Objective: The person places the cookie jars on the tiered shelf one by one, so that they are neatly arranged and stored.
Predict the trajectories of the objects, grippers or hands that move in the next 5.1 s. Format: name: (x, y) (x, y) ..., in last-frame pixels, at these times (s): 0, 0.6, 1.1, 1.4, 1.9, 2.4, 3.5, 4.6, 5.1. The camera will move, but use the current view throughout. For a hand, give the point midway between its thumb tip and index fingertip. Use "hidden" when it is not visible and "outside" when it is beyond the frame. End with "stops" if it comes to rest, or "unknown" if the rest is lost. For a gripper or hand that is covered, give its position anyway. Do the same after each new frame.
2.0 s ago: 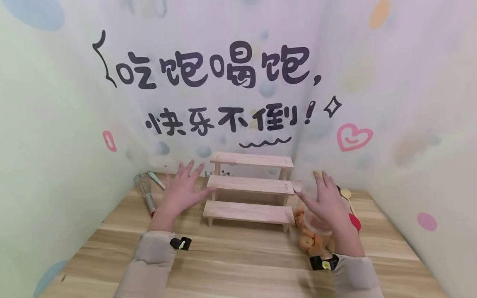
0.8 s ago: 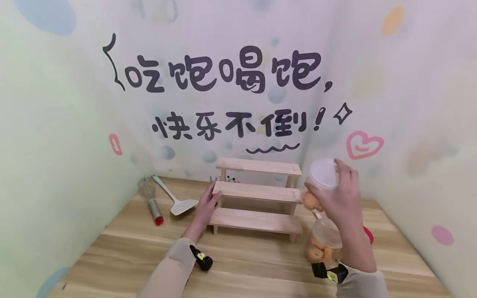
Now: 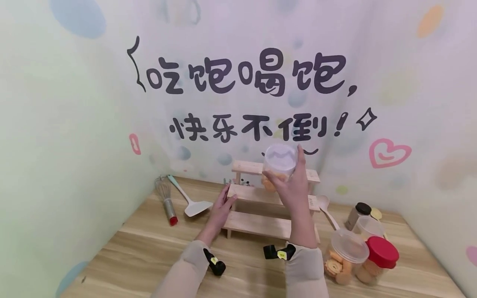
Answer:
tall clear cookie jar: (277, 167) (277, 160) (276, 156) (276, 155) (272, 153) (264, 152) stops
right hand: (280, 159) (279, 158) (278, 162) (278, 163) (275, 167) (269, 169) (269, 168) (322, 210) (328, 232)

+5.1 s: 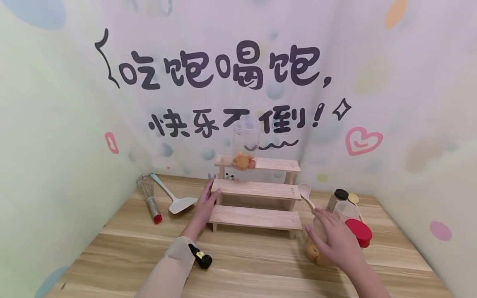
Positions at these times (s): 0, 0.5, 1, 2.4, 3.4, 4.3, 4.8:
right hand: (308, 220) (308, 233) (313, 238) (309, 243) (312, 240) stops

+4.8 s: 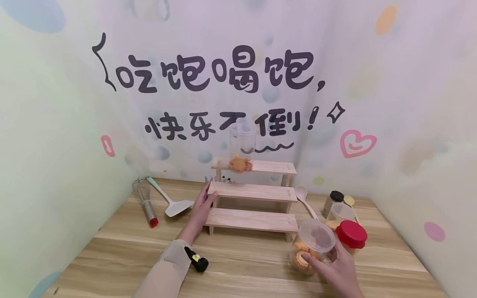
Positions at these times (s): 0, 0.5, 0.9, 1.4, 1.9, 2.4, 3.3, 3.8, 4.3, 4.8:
wide clear cookie jar: (312, 248) (306, 202) (297, 168) (284, 162) (280, 157) (279, 155) stops
right hand: (309, 239) (303, 199) (295, 165) (281, 155) (276, 155) (276, 158) (278, 156) (276, 163) (283, 157) (298, 162)

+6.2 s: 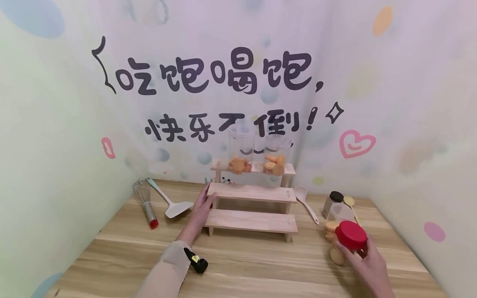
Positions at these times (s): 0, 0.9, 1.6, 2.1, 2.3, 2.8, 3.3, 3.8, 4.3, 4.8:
red-lidded cookie jar: (347, 243) (347, 244) (346, 244) (342, 246) (332, 248) (305, 253) (272, 251) (256, 243) (251, 233) (253, 216)
right hand: (344, 236) (345, 236) (344, 236) (340, 239) (330, 242) (303, 244) (270, 243) (255, 235) (251, 225) (255, 209)

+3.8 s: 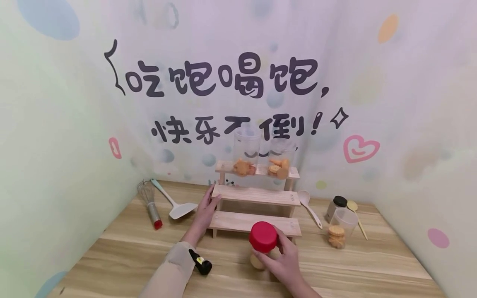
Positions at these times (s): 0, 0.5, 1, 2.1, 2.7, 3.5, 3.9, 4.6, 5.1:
red-lidded cookie jar: (262, 245) (257, 235) (261, 218) (252, 191) (252, 188) (248, 185) stops
right hand: (259, 238) (256, 227) (260, 211) (250, 184) (250, 185) stops

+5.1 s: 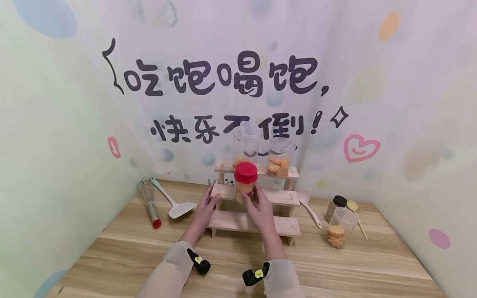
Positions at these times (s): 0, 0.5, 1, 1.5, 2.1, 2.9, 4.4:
right hand: (245, 186) (246, 185) (251, 181) (258, 176) (332, 198) (335, 226) (331, 228)

